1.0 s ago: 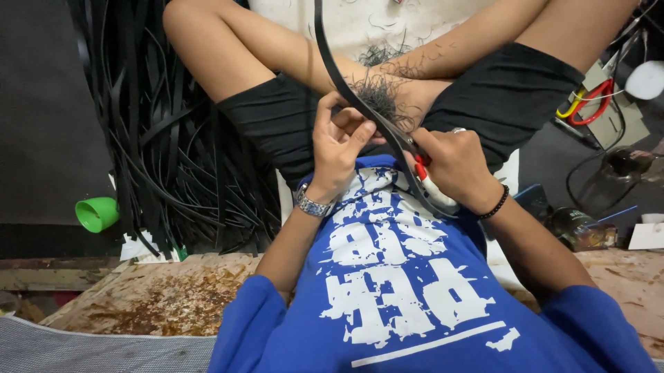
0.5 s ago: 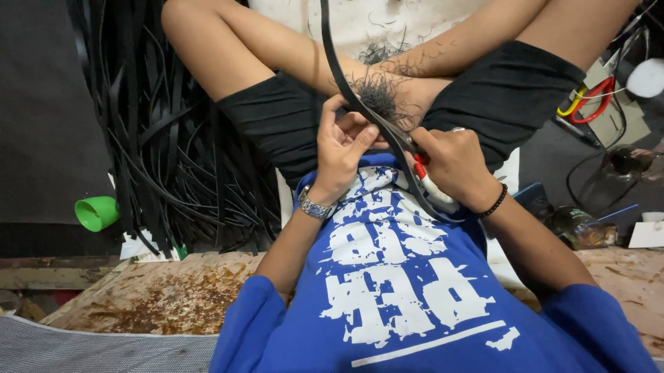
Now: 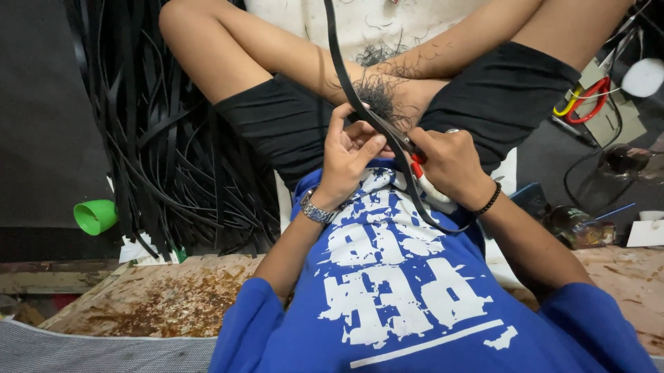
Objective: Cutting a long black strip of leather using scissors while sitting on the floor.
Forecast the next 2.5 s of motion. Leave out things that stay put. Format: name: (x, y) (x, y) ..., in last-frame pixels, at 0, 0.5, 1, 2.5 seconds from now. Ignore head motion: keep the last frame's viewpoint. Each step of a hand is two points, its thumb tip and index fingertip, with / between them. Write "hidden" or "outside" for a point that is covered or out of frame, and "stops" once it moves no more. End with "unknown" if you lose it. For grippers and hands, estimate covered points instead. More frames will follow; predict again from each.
long black leather strip: (371, 120) (382, 121) (361, 110) (358, 109)
scissors with red and white handles: (416, 162) (429, 162) (426, 173) (440, 164)
left hand: (379, 138)/(360, 102) (382, 137)/(369, 103) (360, 118)/(345, 94) (351, 111)/(332, 79)
right hand: (406, 152)/(417, 148) (401, 153)/(411, 156) (410, 166)/(424, 158) (420, 149)/(430, 145)

